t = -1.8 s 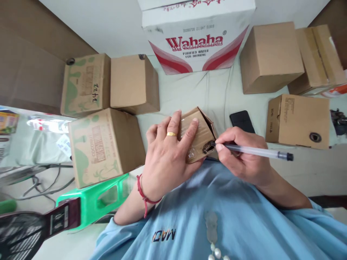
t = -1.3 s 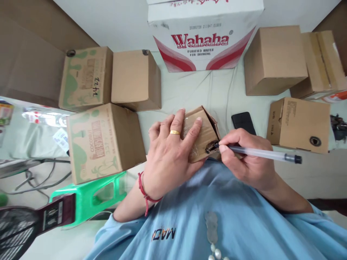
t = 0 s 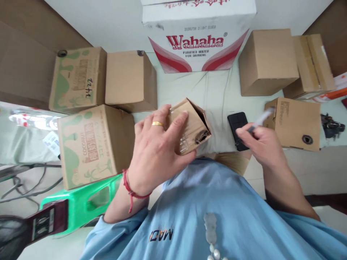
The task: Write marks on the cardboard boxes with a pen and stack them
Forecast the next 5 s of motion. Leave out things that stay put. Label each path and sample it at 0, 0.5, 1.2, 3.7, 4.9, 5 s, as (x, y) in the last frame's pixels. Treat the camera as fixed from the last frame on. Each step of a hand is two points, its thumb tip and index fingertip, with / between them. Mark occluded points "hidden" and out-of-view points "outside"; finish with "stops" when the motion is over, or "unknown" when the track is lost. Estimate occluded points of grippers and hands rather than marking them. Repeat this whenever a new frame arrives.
small taped brown cardboard box: (188, 127) (199, 106) (202, 123) (147, 131) stops
clear pen with black grip: (258, 122) (222, 135) stops
left hand: (192, 147)/(187, 114) (203, 128)/(199, 94) (193, 147)/(199, 113) (161, 121)/(155, 105) (191, 135)/(191, 139) (191, 136)/(191, 139)
right hand: (232, 132)/(239, 140) (234, 137)/(248, 128) (234, 141)/(248, 129) (232, 140)/(245, 127) (264, 78)/(325, 47) (258, 76)/(313, 48)

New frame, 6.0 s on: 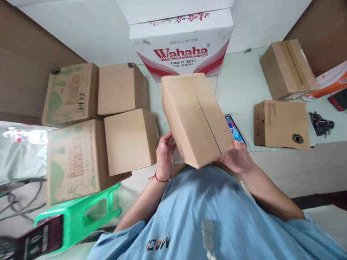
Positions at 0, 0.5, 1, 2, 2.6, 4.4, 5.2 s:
plain brown cardboard box with corner hole: (195, 119) (198, 119) (182, 120) (178, 126) (187, 118) (185, 135) (191, 135)
left hand: (161, 144)/(175, 131) (185, 153)/(171, 134) (176, 148)/(178, 145) (181, 161)/(187, 150) (149, 139)/(173, 147) (168, 158)/(169, 144) (185, 162)/(175, 136)
right hand: (230, 136)/(210, 138) (218, 147)/(217, 135) (216, 148)/(214, 131) (208, 165)/(189, 165) (217, 143)/(198, 130) (211, 156)/(206, 145) (212, 145)/(208, 128)

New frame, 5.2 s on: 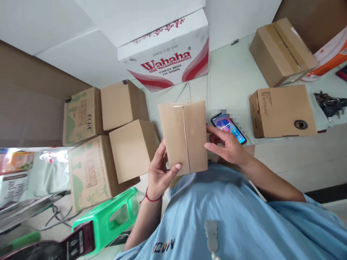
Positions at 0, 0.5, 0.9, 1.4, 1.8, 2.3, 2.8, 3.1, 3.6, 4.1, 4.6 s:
clear pen with black grip: (209, 136) (209, 136) (209, 136) (209, 136) (206, 135) (190, 102) (152, 118) (142, 126) (131, 123) (121, 123) (116, 129)
plain brown cardboard box with corner hole: (184, 137) (188, 128) (178, 144) (186, 143) (188, 147) (191, 143) (189, 148) stops
left hand: (180, 164)/(168, 141) (171, 163)/(166, 147) (164, 166)/(164, 151) (194, 175)/(178, 155) (201, 181)/(181, 161) (200, 179)/(181, 157) (199, 178)/(181, 156) (197, 178)/(180, 156) (195, 178)/(179, 153) (196, 178)/(180, 155) (199, 179)/(179, 156)
right hand: (203, 144)/(200, 128) (207, 152)/(204, 141) (222, 139)/(227, 125) (229, 134)/(239, 118) (213, 141)/(216, 140) (228, 101)/(236, 103) (161, 127)/(164, 132) (162, 132)/(163, 135) (168, 123)/(169, 128) (166, 120)/(167, 124) (165, 128)/(170, 133)

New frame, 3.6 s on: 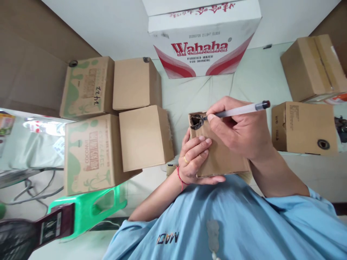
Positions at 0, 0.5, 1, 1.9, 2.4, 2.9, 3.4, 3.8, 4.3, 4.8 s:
clear pen with black grip: (236, 111) (225, 109) (229, 116) hidden hidden hidden hidden hidden hidden hidden
black smartphone: hidden hidden hidden (249, 122) (245, 128) (273, 125) (253, 149) (268, 144) (287, 175) (310, 213)
plain brown cardboard box with corner hole: (218, 148) (218, 147) (219, 148) (210, 141) (221, 137) (223, 136) (202, 147) (211, 129) (213, 133) (218, 142)
left hand: (225, 182)/(213, 153) (226, 183)/(213, 155) (227, 183)/(213, 156) (215, 181)/(205, 152) (228, 172)/(217, 148) (232, 172)/(220, 147) (218, 167)/(214, 146) (219, 150)/(227, 150) (219, 158)/(221, 166) (224, 171)/(229, 183)
right hand: (211, 117)/(210, 124) (208, 114)/(206, 119) (207, 123)/(210, 128) (242, 130)/(249, 122) (239, 140)/(255, 130) (253, 141)/(275, 118) (223, 165)/(263, 131) (229, 161)/(276, 128) (234, 180)/(292, 152) (243, 203)/(306, 180)

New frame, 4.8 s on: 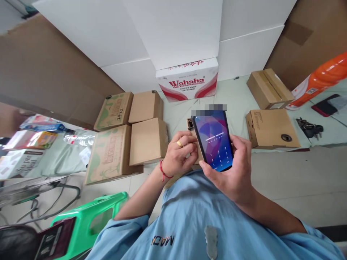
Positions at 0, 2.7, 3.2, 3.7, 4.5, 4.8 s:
black smartphone: (214, 140) (229, 138) stops
plain brown cardboard box with corner hole: (192, 132) (114, 106) (112, 102) (110, 108) stops
flat brown box with black print: (272, 129) (272, 129) (272, 129) (272, 129) (276, 137) (269, 137)
right hand: (201, 159)/(225, 135) (228, 144)/(224, 145) (233, 142)/(230, 143) unknown

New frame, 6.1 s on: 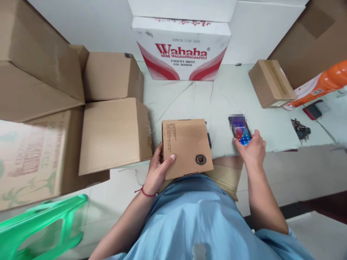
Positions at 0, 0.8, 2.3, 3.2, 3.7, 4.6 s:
black smartphone: (240, 131) (251, 130) stops
flat brown box with black print: (187, 148) (197, 145) (183, 156) (194, 142) (202, 135) (183, 138)
left hand: (174, 154)/(169, 142) (181, 169)/(174, 143) (167, 145)/(174, 141) (161, 152)/(168, 140) (166, 156)/(170, 141) (171, 168)/(161, 154)
right hand: (234, 139)/(254, 130) (243, 122)/(224, 128) (207, 171)/(210, 140) (227, 136)/(223, 135) (232, 140)/(226, 144) (205, 132)/(204, 123)

